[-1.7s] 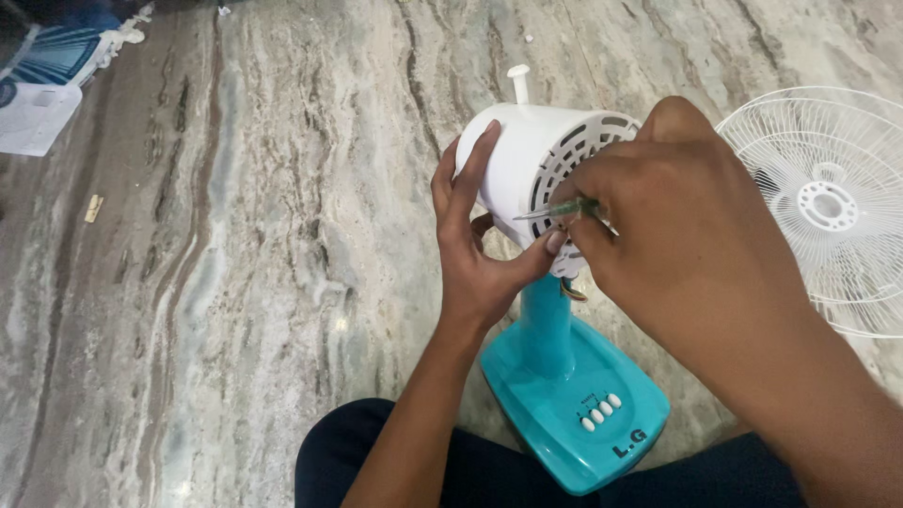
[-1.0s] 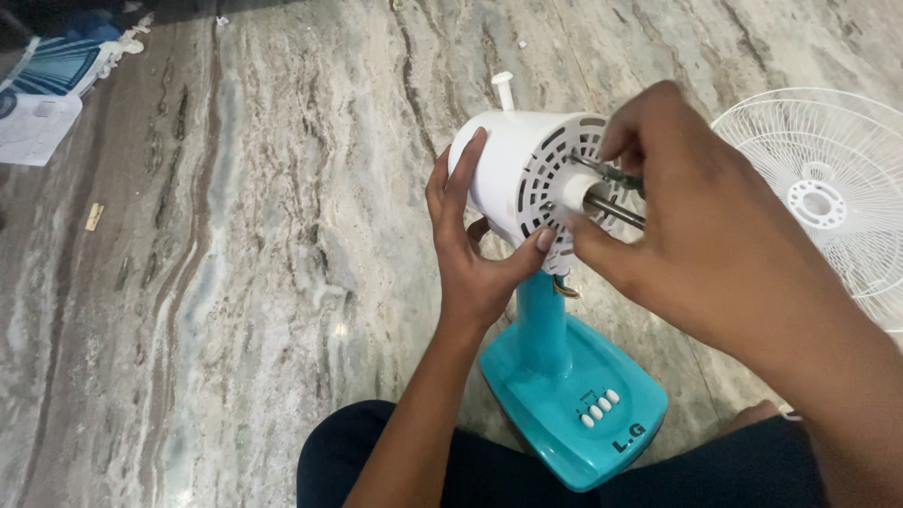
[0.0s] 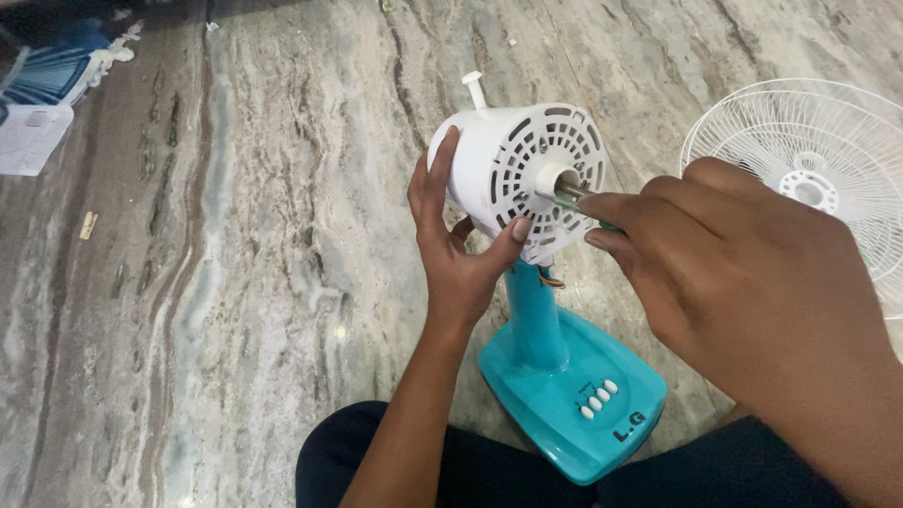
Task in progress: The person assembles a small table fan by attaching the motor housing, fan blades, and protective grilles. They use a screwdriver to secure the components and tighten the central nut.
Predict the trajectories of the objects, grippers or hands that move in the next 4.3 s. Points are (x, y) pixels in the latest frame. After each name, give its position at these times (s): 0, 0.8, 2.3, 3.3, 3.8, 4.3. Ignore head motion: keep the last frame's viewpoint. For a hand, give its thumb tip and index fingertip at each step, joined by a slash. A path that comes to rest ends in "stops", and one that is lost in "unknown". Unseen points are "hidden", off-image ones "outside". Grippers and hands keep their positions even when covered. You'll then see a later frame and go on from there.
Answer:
table fan body with white motor housing and teal base: (525, 209) (527, 209) (532, 213) (481, 192) (491, 185) (512, 182)
green-handled screwdriver: (593, 213) (595, 223) (591, 227) (691, 189) (651, 160) (637, 190)
left hand: (529, 223)/(452, 134) (535, 224)/(454, 135) (542, 228)/(457, 135) (516, 223)/(436, 149) (545, 220)/(427, 166) (498, 261)/(474, 81)
right hand: (607, 252)/(609, 211) (605, 243)/(600, 214) (605, 263)/(610, 213) (683, 214)/(658, 199) (627, 201)/(654, 177) (619, 201)/(619, 178)

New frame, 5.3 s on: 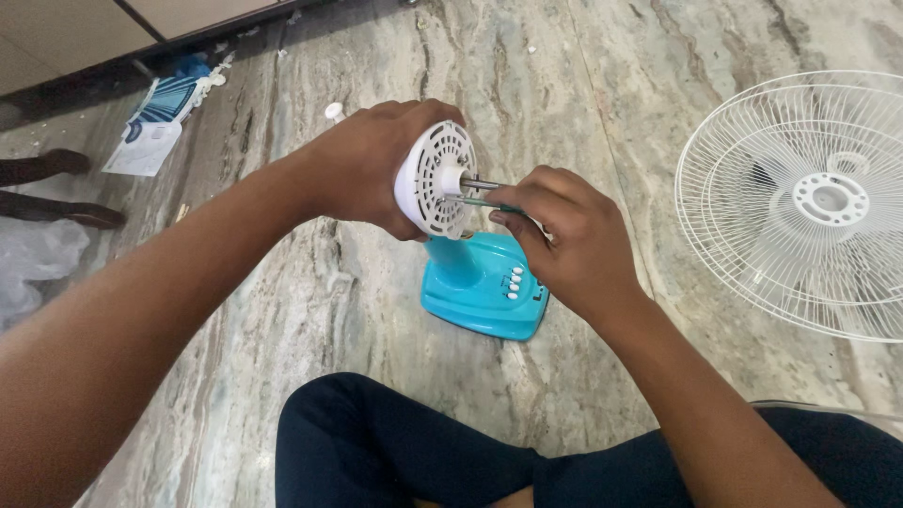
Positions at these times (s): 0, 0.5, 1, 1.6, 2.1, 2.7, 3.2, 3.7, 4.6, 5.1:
table fan body with white motor housing and teal base: (423, 205) (424, 208) (424, 213) (425, 214) (425, 215) (421, 225) (420, 227) (421, 226) (425, 222) (429, 233)
green-handled screwdriver: (505, 209) (501, 211) (481, 227) (509, 217) (505, 223) (498, 235) (489, 242) (492, 242) (485, 243) (479, 239)
left hand: (422, 239)/(459, 124) (426, 239)/(458, 124) (425, 243)/(459, 128) (427, 240)/(461, 132) (425, 242)/(461, 130) (416, 245)/(466, 143) (418, 248)/(464, 146) (420, 247)/(465, 145) (430, 243)/(461, 140) (429, 260)/(462, 146)
right hand: (497, 219)/(492, 202) (495, 222)/(489, 204) (478, 232)/(483, 229) (501, 230)/(496, 214) (492, 233)/(491, 218) (489, 246)/(489, 234) (479, 253)/(479, 234) (480, 253)/(479, 239) (456, 249)/(461, 222) (455, 246)/(463, 225)

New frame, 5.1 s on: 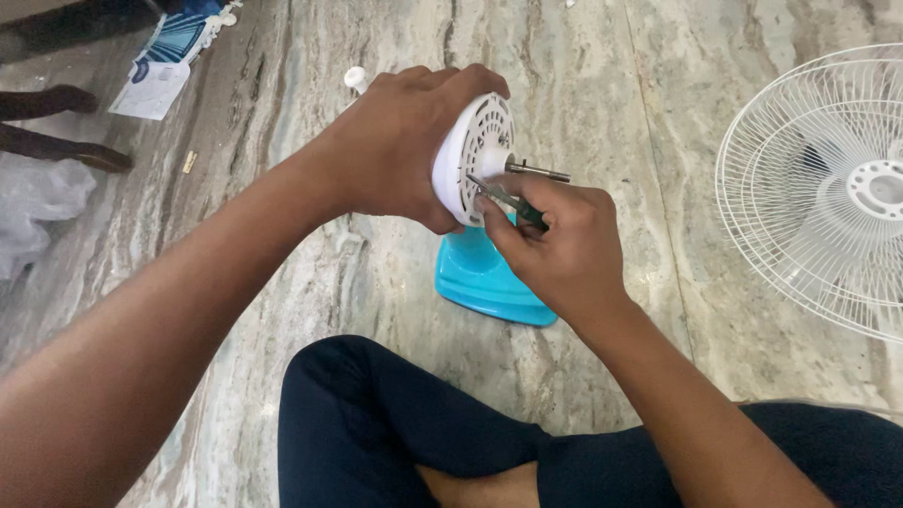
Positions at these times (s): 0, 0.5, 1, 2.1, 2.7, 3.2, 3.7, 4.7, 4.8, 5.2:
green-handled screwdriver: (511, 202) (507, 206) (504, 204) (508, 206) (506, 205) (497, 206) (534, 181) (547, 205) (546, 205) (529, 206)
right hand: (484, 208)/(493, 185) (485, 213)/(494, 190) (491, 218)/(503, 186) (490, 221)/(497, 189) (486, 215)/(498, 191) (489, 215)/(493, 195) (528, 197)/(537, 167) (537, 214)/(536, 195) (532, 214)/(532, 195) (530, 204)/(529, 198)

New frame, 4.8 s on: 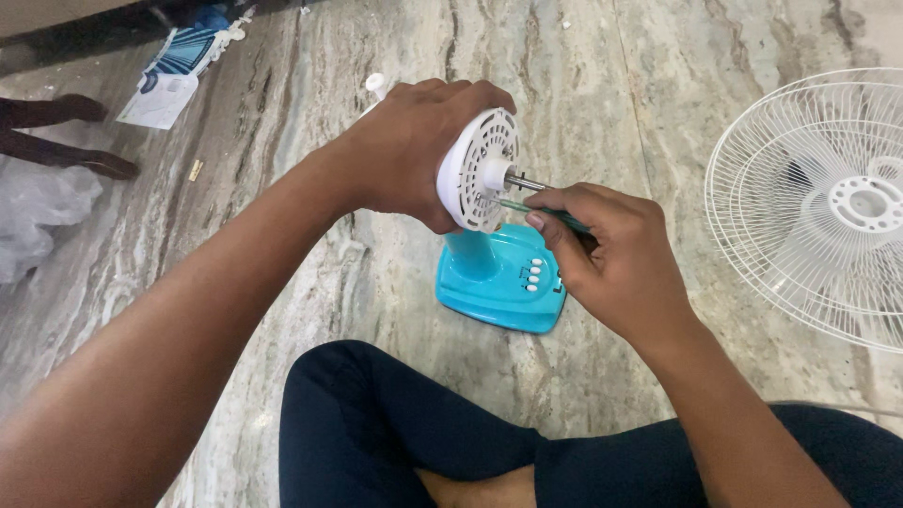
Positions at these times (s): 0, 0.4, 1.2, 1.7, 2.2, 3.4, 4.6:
table fan body with white motor housing and teal base: (460, 200) (463, 201) (464, 198) (463, 201) (462, 203) (451, 166) (444, 168)
green-handled screwdriver: (545, 214) (529, 215) (517, 214) (517, 216) (518, 212) (672, 175) hidden
left hand: (457, 225)/(505, 114) (459, 228)/(506, 115) (464, 221)/(507, 109) (465, 226)/(506, 115) (458, 229)/(502, 118) (436, 192)/(492, 82) (487, 170)/(395, 108)
right hand: (532, 223)/(531, 205) (530, 213)/(529, 207) (525, 220)/(525, 232) (520, 224)/(525, 221) (534, 222)/(528, 206) (635, 177)/(641, 185) (531, 215)/(531, 210)

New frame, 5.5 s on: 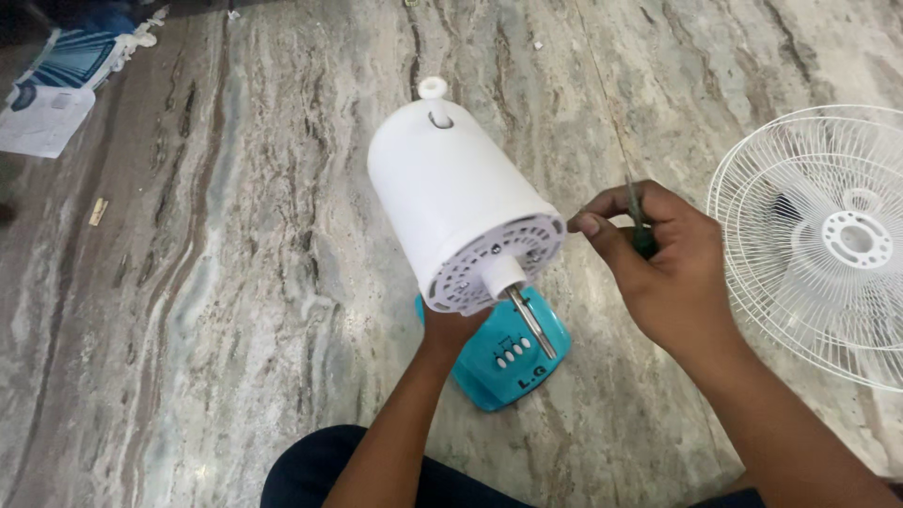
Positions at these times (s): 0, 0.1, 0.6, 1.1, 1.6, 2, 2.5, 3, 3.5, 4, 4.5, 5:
table fan body with white motor housing and teal base: (471, 243) (489, 249) (488, 244) (488, 244) (499, 253) (501, 255) (506, 257) (509, 259) (509, 262) (513, 263) stops
green-handled screwdriver: (638, 222) (663, 232) (592, 300) (666, 320) (650, 318) (643, 307) (635, 307) (600, 281) (597, 282) (601, 282) (593, 279) (590, 268)
small metal screw: (569, 220) (587, 225) (582, 239) (577, 254) (572, 272) (571, 258) (566, 259) (563, 249) (567, 257) (572, 259) (570, 258) (563, 247)
left hand: (501, 276)/(462, 240) (512, 282)/(472, 243) (528, 330)/(556, 334) (387, 352)/(403, 394) (650, 159)/(572, 145) (646, 150)/(551, 154) (652, 147)/(547, 159) (657, 145)/(551, 153) (661, 149)/(542, 157) (660, 151)/(534, 160) (666, 147)/(540, 157) (670, 148)/(543, 164)
right hand: (589, 228)/(591, 224) (599, 231)/(600, 223) (577, 333)/(577, 320) (649, 324)/(634, 277) (626, 320)/(625, 299) (623, 302)/(623, 278) (615, 302)/(616, 279) (613, 280)/(580, 292) (598, 295)/(608, 282) (613, 298)/(610, 284) (599, 300)/(601, 280) (603, 283)/(599, 284)

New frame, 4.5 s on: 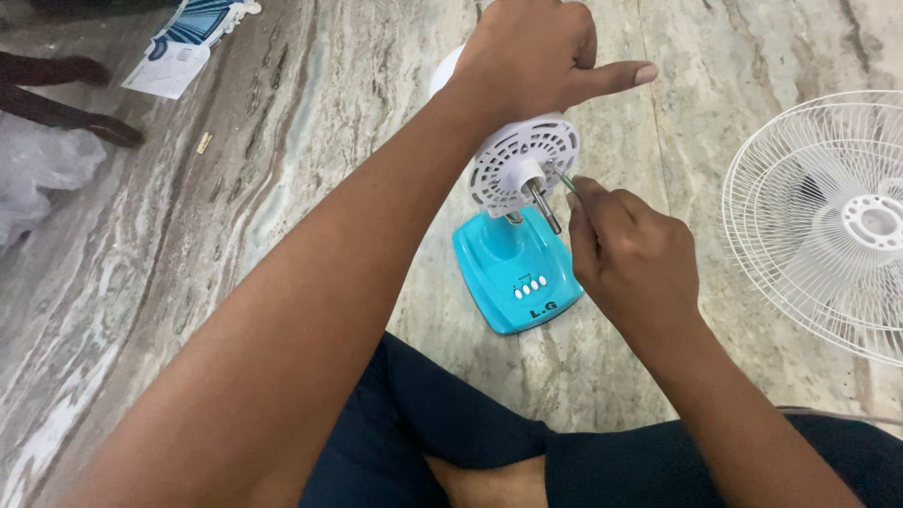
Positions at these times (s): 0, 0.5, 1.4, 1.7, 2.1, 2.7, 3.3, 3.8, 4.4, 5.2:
table fan body with white motor housing and teal base: (515, 186) (515, 184) (513, 187) (514, 188) (514, 188) (508, 186) (501, 183) (500, 184) (474, 147) (471, 128)
green-handled screwdriver: (570, 185) (573, 183) (594, 206) (592, 208) (569, 190) (594, 193) (568, 188) (573, 189) (593, 171) (574, 185)
small metal screw: (553, 167) (553, 164) (551, 167) (552, 169) (552, 170) hidden hidden (532, 174) (553, 157) (537, 180)
left hand: (647, 79)/(543, 86) (649, 78)/(545, 92) (647, 78)/(550, 91) (647, 75)/(547, 91) (654, 84)/(545, 86) outside/(554, 15) (474, 100)/(489, 85) (500, 134)/(490, 85) (457, 66)/(449, 33) (444, 41)/(441, 16)
right hand: (573, 203)/(576, 186) (581, 195)/(579, 199) (586, 206)/(590, 193) (574, 200)/(578, 190) (571, 205)/(571, 196) (595, 195)/(586, 223) (540, 178)/(557, 168) (540, 181)/(547, 168) (556, 163)/(563, 154) (537, 182)/(542, 180)

